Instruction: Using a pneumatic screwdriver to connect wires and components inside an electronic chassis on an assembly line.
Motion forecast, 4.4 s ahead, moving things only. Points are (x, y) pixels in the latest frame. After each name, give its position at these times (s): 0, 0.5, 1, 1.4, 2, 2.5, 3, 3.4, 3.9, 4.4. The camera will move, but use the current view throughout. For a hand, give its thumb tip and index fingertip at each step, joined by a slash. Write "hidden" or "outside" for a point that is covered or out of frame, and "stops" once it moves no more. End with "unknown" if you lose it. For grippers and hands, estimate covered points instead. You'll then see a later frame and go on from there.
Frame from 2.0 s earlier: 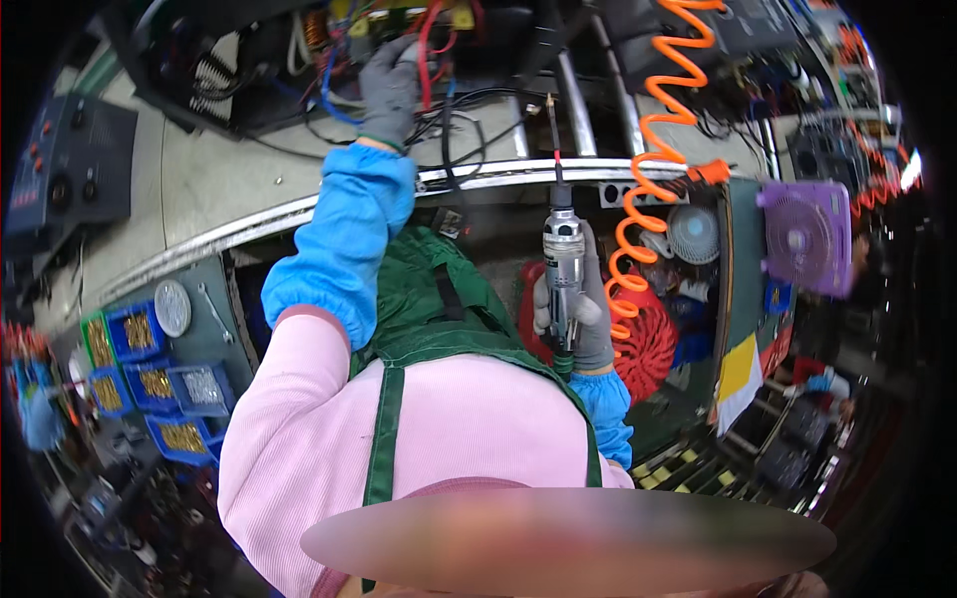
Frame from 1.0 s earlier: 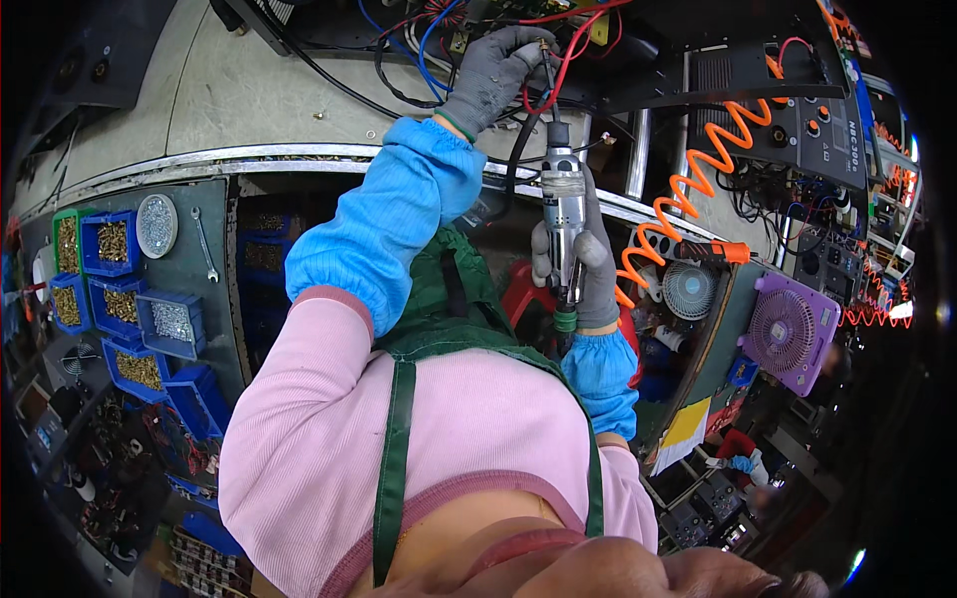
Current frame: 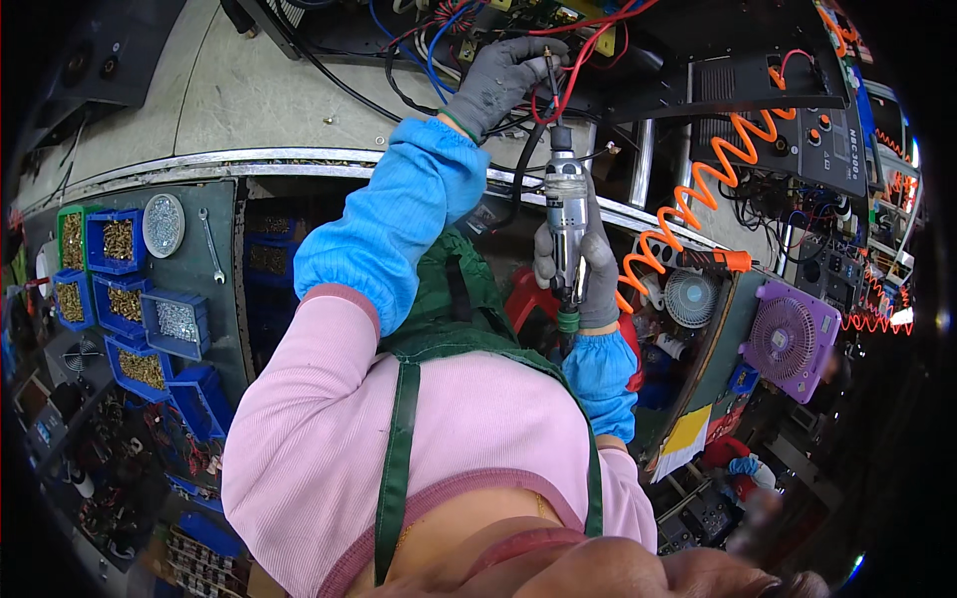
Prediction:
left hand: (552, 63)/(565, 51) (534, 56)/(538, 46) (537, 47)/(539, 29) (561, 57)/(541, 52) (573, 52)/(567, 37) (565, 58)/(557, 40) (530, 44)/(528, 47) (514, 23)/(512, 15) (506, 40)/(515, 20) (532, 45)/(538, 41)

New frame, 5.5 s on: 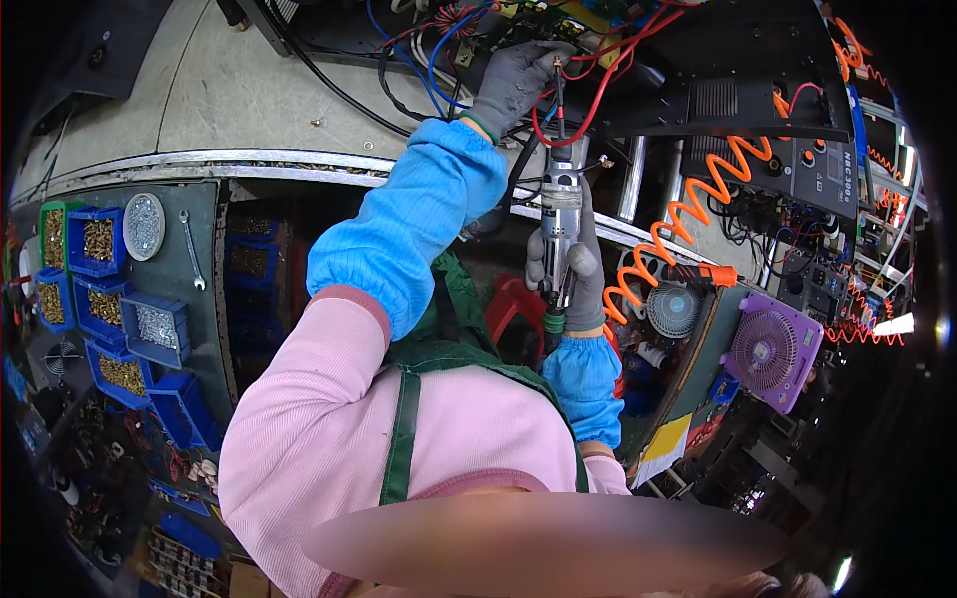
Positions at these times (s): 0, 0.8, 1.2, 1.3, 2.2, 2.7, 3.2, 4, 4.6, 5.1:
silver pneumatic screwdriver: (561, 217) (553, 203) (554, 190) (556, 189) (556, 185) (546, 187) (540, 189) (524, 183) (544, 184) (546, 185)
thin red wire: (592, 57) (596, 61) (595, 60) (595, 59) (590, 66) (596, 60) (587, 67) (603, 57) (623, 67) (622, 67)
left hand: (565, 60)/(571, 52) (574, 64)/(581, 56) (574, 57)/(577, 56) (574, 56)/(575, 55) (578, 69)/(580, 64) (570, 74)/(575, 65) (558, 68)/(567, 57) (572, 70)/(582, 66) (583, 78)/(591, 71) (588, 79)/(591, 72)
right hand: (584, 249)/(575, 186) (567, 232)/(573, 178) (569, 210)/(574, 163) (575, 209)/(573, 161) (594, 200)/(556, 164) (591, 210)/(537, 177) (584, 210)/(531, 178) (544, 200)/(545, 161) (578, 199)/(545, 165) (566, 197)/(563, 161)

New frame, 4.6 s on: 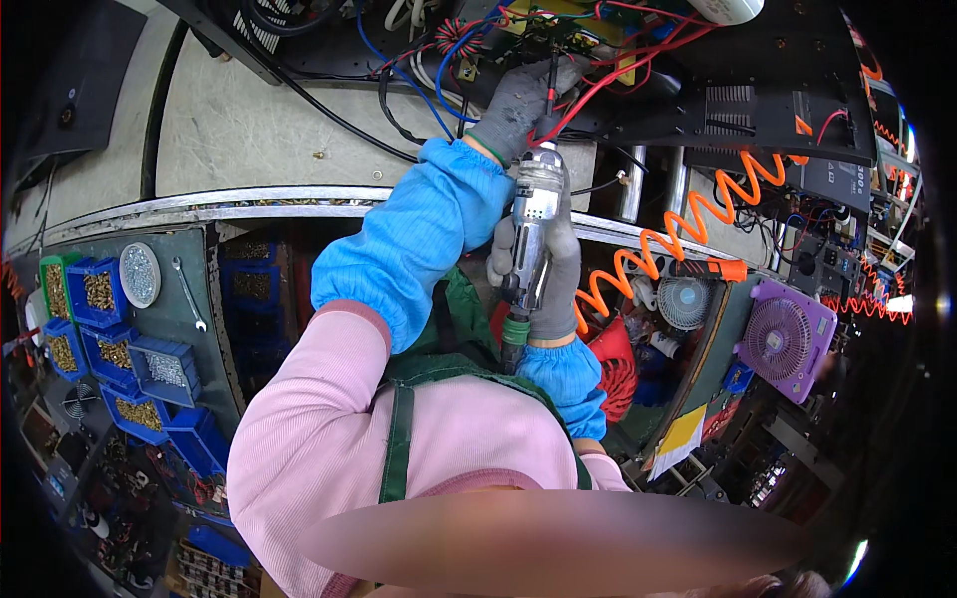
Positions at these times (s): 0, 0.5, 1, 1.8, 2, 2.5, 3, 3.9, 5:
silver pneumatic screwdriver: (534, 205) (537, 204) (544, 218) (534, 316) (510, 313) (507, 317) (512, 313) (553, 318) (538, 311)
thin red wire: (613, 63) (613, 63) (603, 79) (593, 79) stops
left hand: (571, 77)/(579, 67) (576, 77)/(579, 67) (563, 88)/(572, 72) (327, 149)/(326, 140) (393, 147)/(402, 145) (467, 150)/(475, 155) (487, 134)/(505, 131) (598, 42)/(609, 38) (509, 69)/(510, 59)
right hand: (570, 221)/(535, 181) (557, 220)/(555, 172) (570, 244)/(565, 187) (533, 380)/(546, 269) (513, 364)/(523, 272) (505, 365)/(523, 276) (515, 367)/(522, 271) (564, 381)/(555, 276) (550, 367)/(546, 272)

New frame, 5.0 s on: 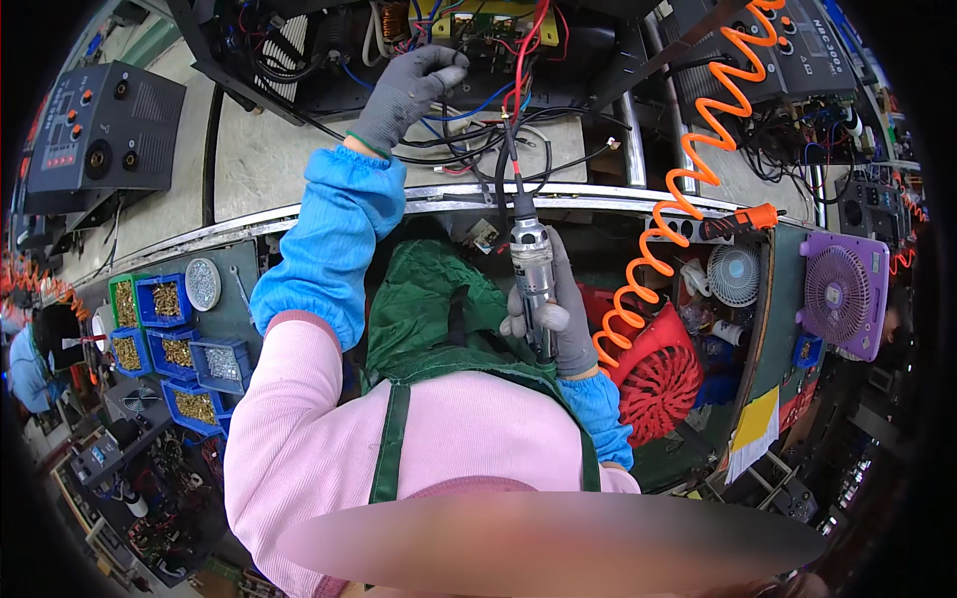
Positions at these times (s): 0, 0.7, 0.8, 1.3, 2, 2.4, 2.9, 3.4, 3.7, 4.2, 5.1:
looped blue wire: (423, 33) (418, 40) (418, 42) (396, 67) (388, 64) (393, 47) (386, 59) (389, 59) (400, 58) stops
left hand: (460, 69)/(463, 62) (453, 60)/(453, 51) (457, 64)/(455, 54) (442, 67)/(429, 51) (431, 66)/(427, 57) (426, 46)/(421, 40) (431, 68)/(425, 57) (444, 76)/(438, 63) (450, 60)/(441, 51) (433, 80)/(436, 66) (459, 60)/(455, 51)
right hand: (543, 311)/(544, 236) (540, 300)/(542, 233) (540, 300)/(542, 233) (541, 296)/(543, 233) (546, 302)/(548, 236) (549, 306)/(549, 241) (546, 310)/(549, 241) (547, 308)/(550, 239) (543, 308)/(548, 244) (518, 303)/(527, 234) (528, 298)/(542, 233)

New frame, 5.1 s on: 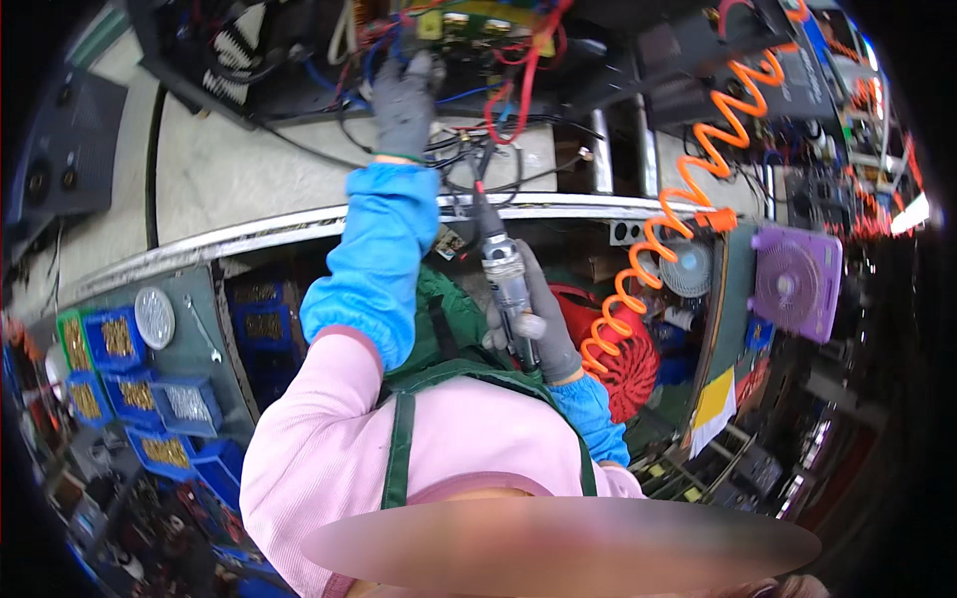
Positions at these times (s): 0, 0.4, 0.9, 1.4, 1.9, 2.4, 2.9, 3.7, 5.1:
looped blue wire: (372, 60) (374, 78) (374, 80) (384, 85) (386, 92) (394, 98) (381, 91) (360, 81) (359, 75)
left hand: (432, 62)/(426, 52) (446, 46)/(449, 42) (429, 47)/(442, 48) (434, 58)/(437, 57) (441, 70)/(435, 83) (458, 74)/(464, 77) (454, 81)/(458, 74) (448, 84)/(441, 77) (436, 83)/(434, 76)

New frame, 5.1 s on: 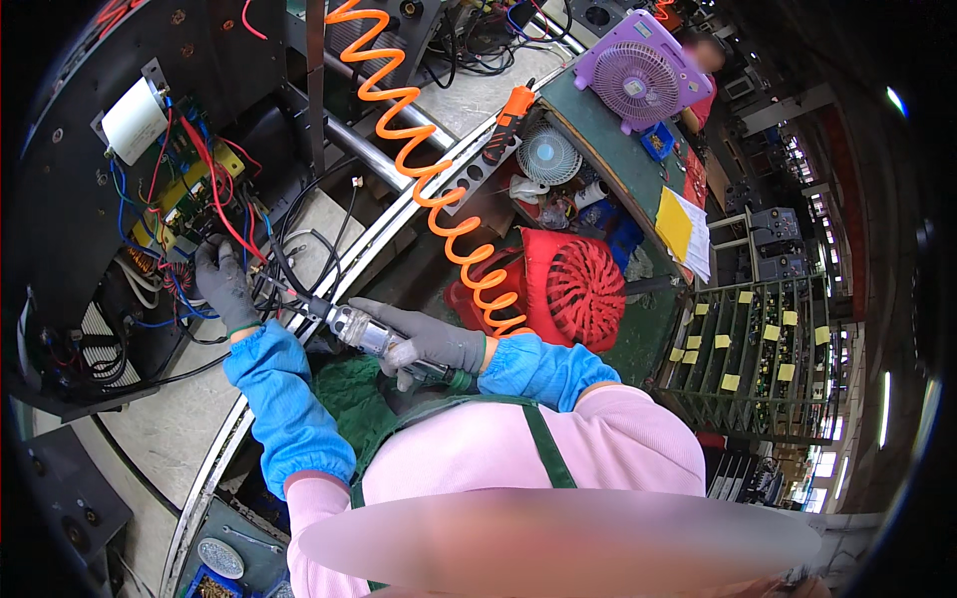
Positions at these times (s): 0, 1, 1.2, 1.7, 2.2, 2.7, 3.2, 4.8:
silver pneumatic screwdriver: (366, 332) (369, 326) (364, 324) (320, 311) (317, 310) (303, 308) (306, 306) (293, 311)
looped blue wire: (178, 292) (185, 281) (186, 279) (190, 280) (190, 280) (194, 276) hidden hidden
left hand: (224, 244)/(220, 239) (214, 238)/(216, 229) (209, 242)/(211, 235) (211, 240)/(212, 233) (210, 239)/(210, 237) (220, 248)/(211, 245) (205, 246)/(214, 247) (202, 257)/(197, 251)
right hand: (392, 366)/(356, 303) (393, 351)/(361, 296) (383, 343)/(354, 291) (334, 327)/(314, 278) (330, 328)/(311, 276) (317, 327)/(295, 272) (309, 328)/(295, 276) (307, 338)/(291, 290)

